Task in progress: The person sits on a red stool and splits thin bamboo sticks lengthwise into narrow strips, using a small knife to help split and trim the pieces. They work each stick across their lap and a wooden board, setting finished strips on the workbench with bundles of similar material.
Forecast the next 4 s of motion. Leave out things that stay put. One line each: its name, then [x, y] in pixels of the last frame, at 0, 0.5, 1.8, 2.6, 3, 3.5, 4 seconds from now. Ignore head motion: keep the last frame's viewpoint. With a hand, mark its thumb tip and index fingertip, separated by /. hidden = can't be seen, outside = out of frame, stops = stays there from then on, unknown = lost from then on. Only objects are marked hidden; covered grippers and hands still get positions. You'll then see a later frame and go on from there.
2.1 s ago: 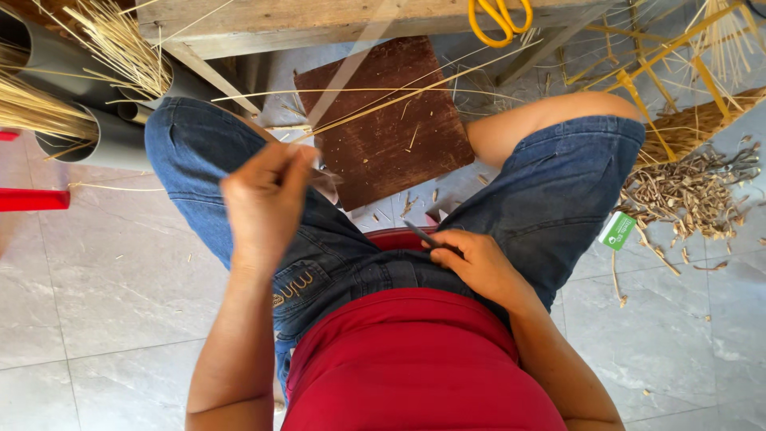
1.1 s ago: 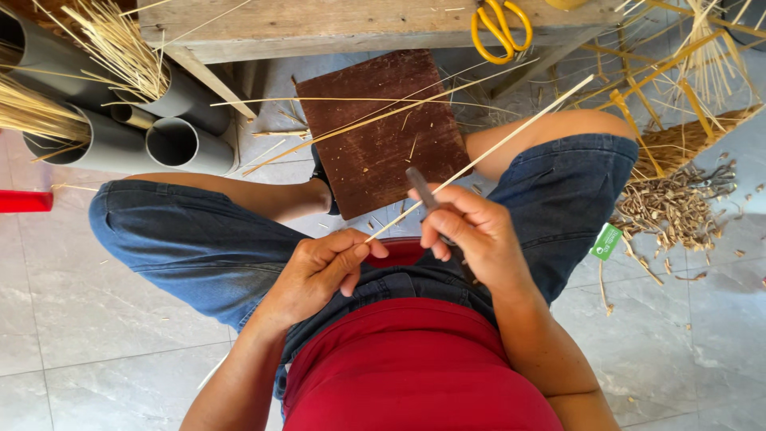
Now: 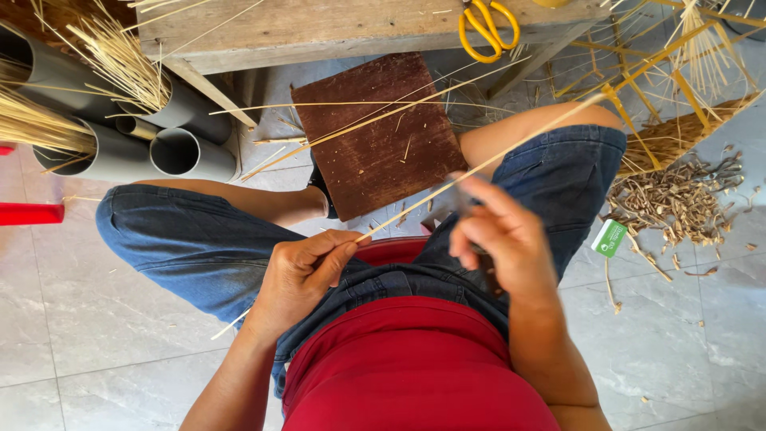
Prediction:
small black-handled knife: [476, 239] [557, 206] [484, 228] [596, 201] [516, 239] [545, 198] [549, 211]
thin bamboo strip: [413, 207] [403, 226] [397, 239] [356, 252] [350, 244] [345, 253] [336, 246]
left hand: [352, 248]/[363, 241] [337, 257]/[346, 253] [351, 262]/[364, 275] [308, 269]/[320, 281] [322, 262]/[333, 275] [318, 265]/[330, 278] [307, 263]/[318, 273]
right hand: [477, 220]/[467, 183] [569, 182]/[562, 155] [481, 212]/[473, 188] [612, 176]/[613, 150] [515, 216]/[510, 169] [548, 180]/[551, 145] [555, 189]/[562, 141]

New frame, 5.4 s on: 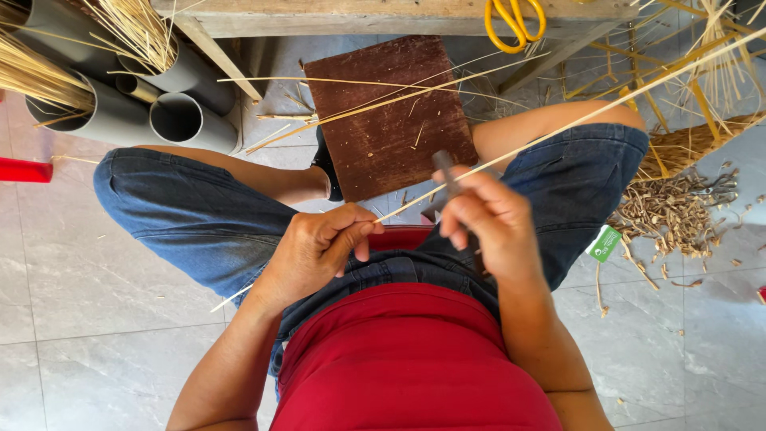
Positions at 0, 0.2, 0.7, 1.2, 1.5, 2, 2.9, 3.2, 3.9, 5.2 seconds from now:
small black-handled knife: [462, 213] [529, 187] [514, 199] [470, 209] [531, 195] [463, 213] [499, 202] [439, 216] [501, 208] [653, 197]
thin bamboo strip: [491, 164] [487, 170] [493, 169] [493, 163] [481, 147] [491, 145] [516, 152] [522, 150] [516, 164] [394, 126]
left hand: [369, 227]/[380, 230] [363, 228]/[373, 235] [371, 231]/[383, 227] [365, 227]/[379, 229] [360, 223]/[372, 225] [369, 222]/[379, 222] [397, 222]/[411, 215] [390, 222]/[401, 220] [367, 232]/[385, 230] [284, 193]/[304, 177]
right hand: [462, 200]/[447, 176] [534, 166]/[526, 136] [508, 183]/[498, 150] [471, 196]/[456, 173] [530, 181]/[535, 133] [458, 206]/[466, 168] [488, 190]/[478, 161] [441, 212]/[431, 187] [498, 191]/[487, 170] [685, 170]/[688, 150]

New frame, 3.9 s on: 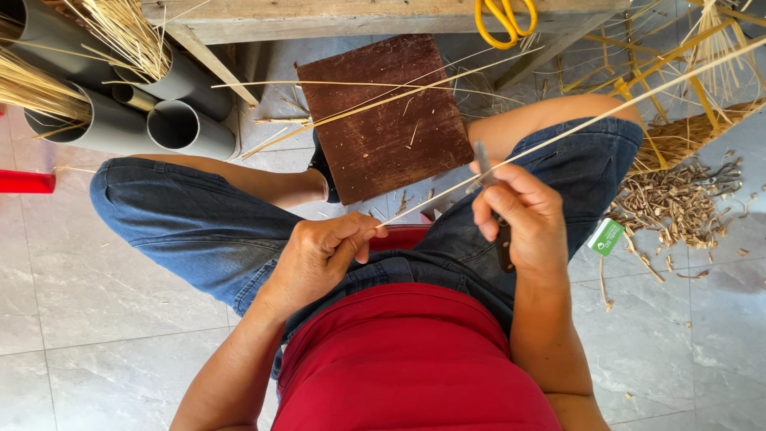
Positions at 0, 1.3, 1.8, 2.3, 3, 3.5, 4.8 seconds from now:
small black-handled knife: [494, 206] [650, 189] [607, 138] [547, 65] [499, 17] [494, 28] [495, 34]
thin bamboo strip: [509, 160] [384, 127] [427, 90] [389, 84] hidden hidden hidden
left hand: [360, 234]/[378, 231] [276, 197]/[295, 181] [309, 103]/[315, 99] [294, 67]/[292, 64] outside outside outside
right hand: [491, 189]/[479, 167] [681, 161]/[684, 141] [627, 113]/[628, 91] [554, 32]/[547, 10] outside [487, 0]/outside [489, 1]/outside

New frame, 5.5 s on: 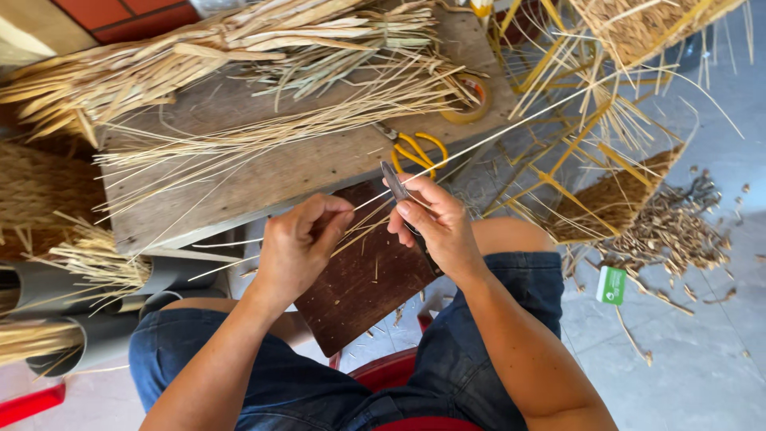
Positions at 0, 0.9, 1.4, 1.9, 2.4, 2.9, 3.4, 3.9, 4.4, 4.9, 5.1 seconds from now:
small black-handled knife: [409, 215] [579, 178] [435, 217] [472, 203] [531, 199] [447, 221] [513, 191] [457, 214] [448, 220] [426, 236] [446, 220]
thin bamboo strip: [461, 153] [361, 153] [446, 171] [448, 173] [393, 149] [453, 169] [453, 183] [469, 179] [459, 181] [461, 173] [454, 180]
left hand: [346, 216]/[344, 209] [266, 213]/[266, 208] [349, 222]/[351, 218] [338, 230]/[338, 224] [324, 209]/[331, 205] [361, 231]/[366, 232] [346, 239]/[350, 240] [360, 241]/[366, 238] [361, 244]/[367, 242] [367, 242]/[373, 239] [363, 239]/[364, 238]
right hand: [401, 204]/[390, 178] [582, 153]/[589, 127] [422, 202]/[411, 176] [470, 183]/[463, 161] [536, 174]/[543, 141] [435, 203]/[428, 176] [510, 171]/[507, 144] [446, 200]/[436, 178] [444, 205]/[433, 190] [427, 217]/[416, 194] [433, 210]/[422, 189]

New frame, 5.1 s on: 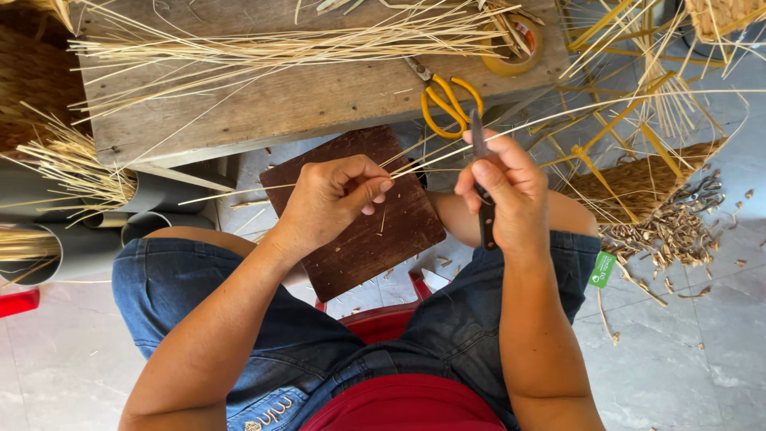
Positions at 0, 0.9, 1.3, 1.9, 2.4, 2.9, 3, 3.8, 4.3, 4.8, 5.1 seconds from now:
small black-handled knife: [482, 178] [425, 202] [537, 165] [523, 163] [463, 189] [441, 188] [474, 180] [514, 189] [639, 185] [612, 178] [583, 177]
thin bamboo strip: [503, 134] [485, 136] [471, 139] [485, 141] [500, 133] [519, 132] [532, 130] [475, 141] [389, 164] hidden hidden
left hand: [388, 185]/[389, 184] [398, 187]/[399, 184] [399, 176]/[400, 173] [386, 190]/[383, 187] [380, 190]/[381, 185] [362, 192]/[364, 187] [348, 187]/[350, 183] [326, 169]/[344, 167] [242, 166]/[255, 159] [300, 198]/[297, 190] [280, 98]/[278, 97]
right hand: [471, 165]/[461, 139] [425, 190]/[416, 164] [534, 140]/[545, 109] [523, 142]/[528, 110] [463, 169]/[454, 147] [446, 173]/[436, 150] [480, 162]/[469, 141] [527, 153]/[526, 132] [670, 168]/[686, 147] [639, 155]/[647, 138] [612, 151]/[614, 136]

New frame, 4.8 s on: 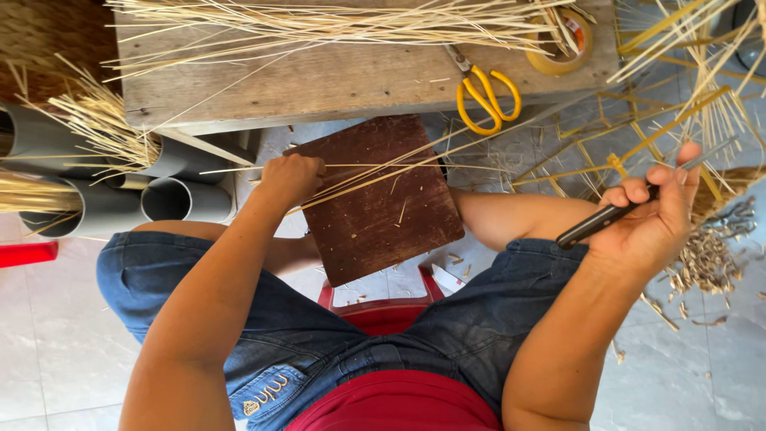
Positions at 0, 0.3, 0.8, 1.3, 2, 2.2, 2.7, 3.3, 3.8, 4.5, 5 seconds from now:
small black-handled knife: [649, 194] [618, 190] [600, 178] [585, 180] [443, 181] [465, 183] [584, 187] [648, 198] [468, 198] [577, 189] [613, 198]
thin bamboo strip: hidden hidden hidden outside [517, 135] [525, 138] [502, 151] [446, 131] [503, 152] [473, 152] [462, 102]
left hand: [319, 181]/[317, 172] [310, 76]/[308, 74] [314, 41]/[308, 40] [295, 4]/[293, 3] [408, 176]/[415, 161] [402, 173]/[409, 165] [351, 173]/[365, 161] [314, 149]/[326, 143] [380, 175]/[391, 165] [331, 165]/[349, 157] [334, 147]/[346, 143]
right hand: [683, 173]/[694, 156] [655, 165]/[659, 150] [628, 153]/[632, 133] [606, 154]/[608, 131] [444, 176]/[441, 145] [465, 169]/[456, 144] [601, 163]/[602, 136] [681, 175]/[698, 150] [467, 180]/[464, 148] [594, 167]/[597, 139] [632, 171]/[653, 136]

